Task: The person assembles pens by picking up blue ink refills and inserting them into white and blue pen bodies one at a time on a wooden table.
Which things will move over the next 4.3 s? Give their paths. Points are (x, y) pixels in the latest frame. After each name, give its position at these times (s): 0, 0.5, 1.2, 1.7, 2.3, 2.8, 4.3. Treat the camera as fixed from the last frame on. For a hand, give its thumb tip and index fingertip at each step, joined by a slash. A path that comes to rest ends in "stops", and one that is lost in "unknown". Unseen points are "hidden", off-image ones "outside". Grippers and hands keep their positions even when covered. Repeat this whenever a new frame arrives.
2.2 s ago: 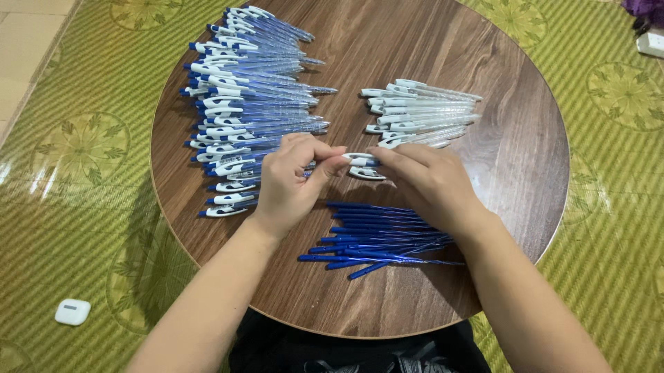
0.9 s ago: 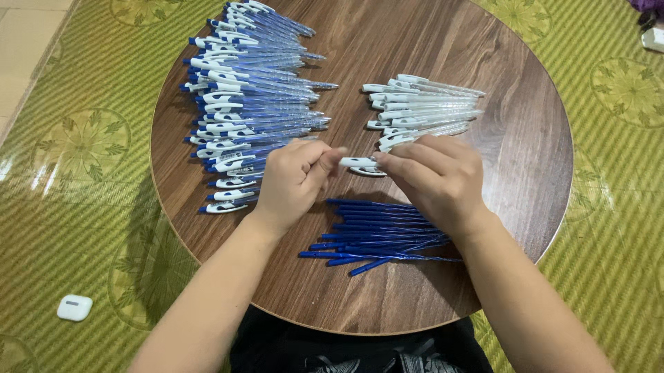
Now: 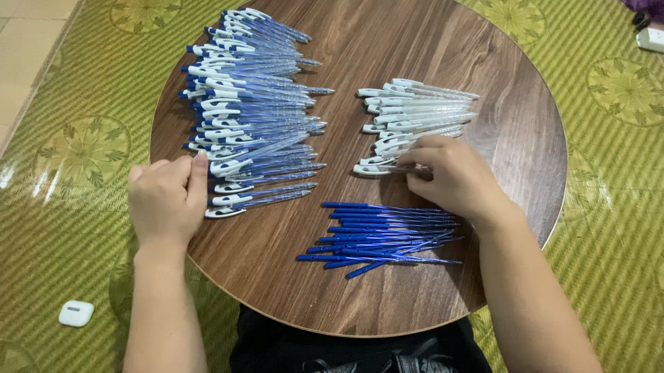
clear pen body with white clip: (399, 169) (408, 154) (464, 124) (386, 161) (383, 165) (266, 172) hidden
blue ink refill: (382, 208) (382, 208) (358, 155) hidden hidden hidden hidden
clear pen body with white clip: hidden hidden (407, 153) hidden hidden (408, 162) (447, 125)
blue ink refill: hidden hidden (389, 201) (389, 201) (389, 201) (389, 201) (366, 153)
left hand: (204, 157)/(188, 189) (316, 201)/(316, 193) (302, 177)/(295, 175) (335, 171)/(329, 170) (329, 172)/(326, 187) (214, 174)/(204, 181) (318, 169)/(312, 165)
right hand: (408, 176)/(403, 163) (419, 156)/(412, 143) (460, 128)/(463, 118) (383, 159)/(379, 156) (383, 153)/(382, 163) (408, 169)/(403, 153) (436, 128)/(441, 124)

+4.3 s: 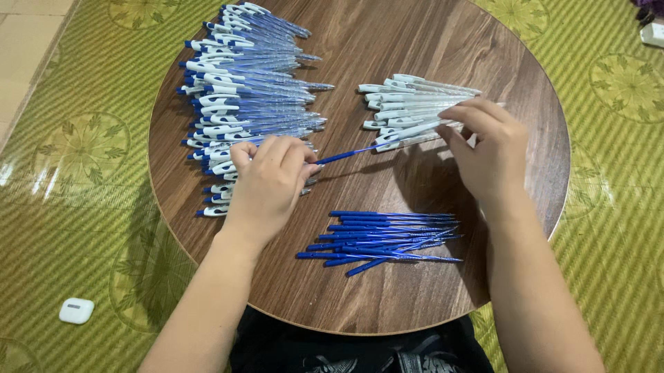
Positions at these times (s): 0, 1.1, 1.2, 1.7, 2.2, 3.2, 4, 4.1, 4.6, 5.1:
clear pen body with white clip: (448, 120) (386, 166) (386, 164) (383, 164) (294, 155) (281, 173) hidden hidden hidden hidden
clear pen body with white clip: hidden hidden hidden hidden hidden (427, 160) (464, 137) (454, 139) (382, 178) (377, 183)
blue ink refill: hidden hidden hidden hidden (390, 214) (387, 202) (357, 159) (362, 163) hidden hidden
left hand: (317, 165)/(311, 161) (333, 164)/(321, 168) (337, 167)/(325, 179) (326, 158)/(317, 174) (260, 162)/(251, 161) (332, 204)/(325, 201) (302, 175)/(294, 176) (313, 176)/(305, 175) (343, 172)/(340, 201) (342, 184)/(337, 181)
right hand: (437, 124)/(441, 120) (375, 161)/(376, 159) (384, 152)/(383, 160) (366, 155)/(372, 157) (396, 138)/(396, 114) (418, 166)/(419, 158) (430, 140)/(425, 134) (419, 149)/(411, 143) (367, 166)/(369, 181) (361, 183)/(354, 169)

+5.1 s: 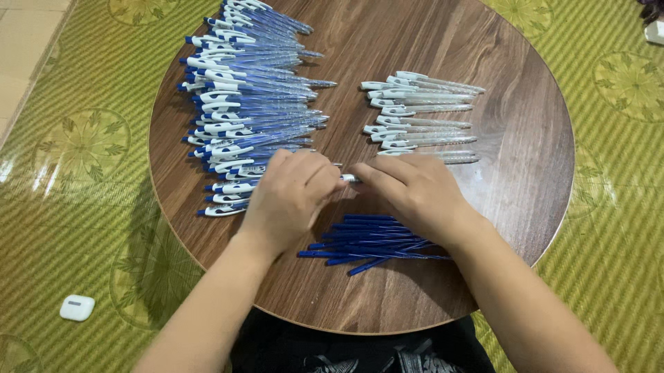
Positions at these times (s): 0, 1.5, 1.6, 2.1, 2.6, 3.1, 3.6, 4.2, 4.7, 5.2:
clear pen body with white clip: (382, 178) (330, 183) stops
clear pen body with white clip: hidden hidden (425, 191) (482, 161) (461, 170) (474, 168) (420, 193) (416, 201) (415, 215) (410, 220)
bunch of clear pen bodies: (421, 118) (410, 150) (418, 143) stops
left hand: (344, 180)/(340, 177) (334, 211)/(336, 205) (349, 218)/(348, 214) (329, 204)/(319, 203) (316, 202)/(310, 202) (319, 200)/(311, 201) (362, 201)/(354, 196) (366, 211)/(357, 207) (360, 207)/(347, 231) (355, 198)/(341, 242)
right hand: (363, 180)/(357, 166) (423, 167)/(420, 143) (428, 194)/(416, 186) (462, 172)/(456, 157) (471, 173)/(466, 163) (478, 170)/(475, 162) (416, 197)/(410, 186) (411, 199)/(408, 193) (413, 201)/(427, 227) (412, 203)/(410, 220)

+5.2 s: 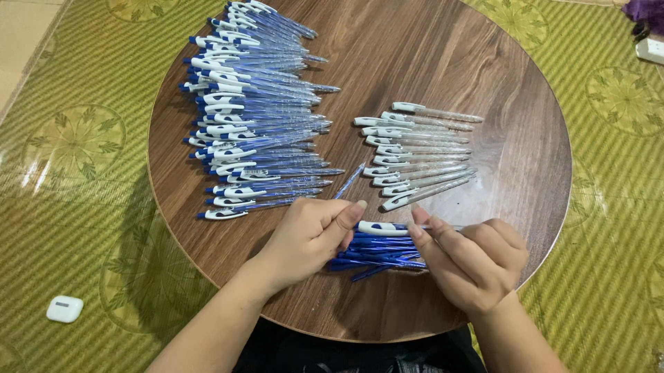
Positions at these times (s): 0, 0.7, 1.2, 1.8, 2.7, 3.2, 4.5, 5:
clear pen body with white clip: (341, 193) (341, 193) (341, 193) (280, 204) (286, 191) stops
clear pen body with white clip: (415, 229) (396, 205) (272, 170) hidden hidden hidden hidden hidden
left hand: (361, 206)/(344, 249) (334, 211)/(337, 204) (232, 178)/(218, 171) (269, 214)/(273, 194) (275, 206)/(293, 184) (289, 219)/(298, 185) (286, 197)/(288, 147) (287, 204)/(292, 170)
right hand: (417, 212)/(415, 228) (410, 212)/(412, 196) (372, 210)/(358, 193) (287, 199)/(300, 196) (388, 158)/(391, 159) (410, 153)/(414, 162) (498, 177)/(501, 173) (462, 213)/(454, 197)

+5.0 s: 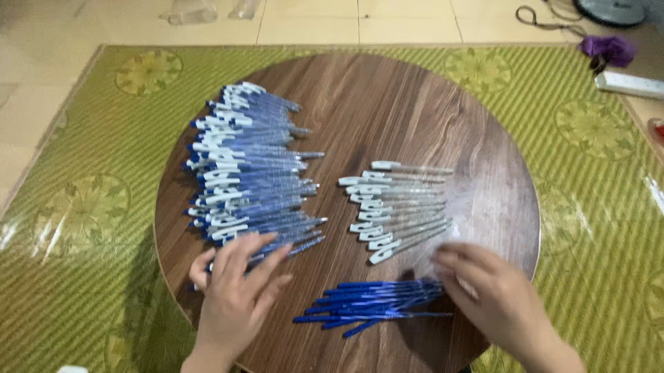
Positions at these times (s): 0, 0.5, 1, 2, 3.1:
clear pen body with white clip: (410, 243) (414, 247) (471, 272) (486, 294) (320, 225)
blue ink refill: hidden (365, 305) (380, 308) (379, 305) hidden
left hand: (285, 278)/(287, 248) (322, 318)/(323, 308) (343, 316)/(338, 310) (332, 305)/(327, 307) (267, 238)/(268, 238)
right hand: (440, 274)/(431, 259) (426, 254)/(428, 253) (478, 288)/(475, 275) (495, 301)/(492, 290) (374, 225)/(366, 207)

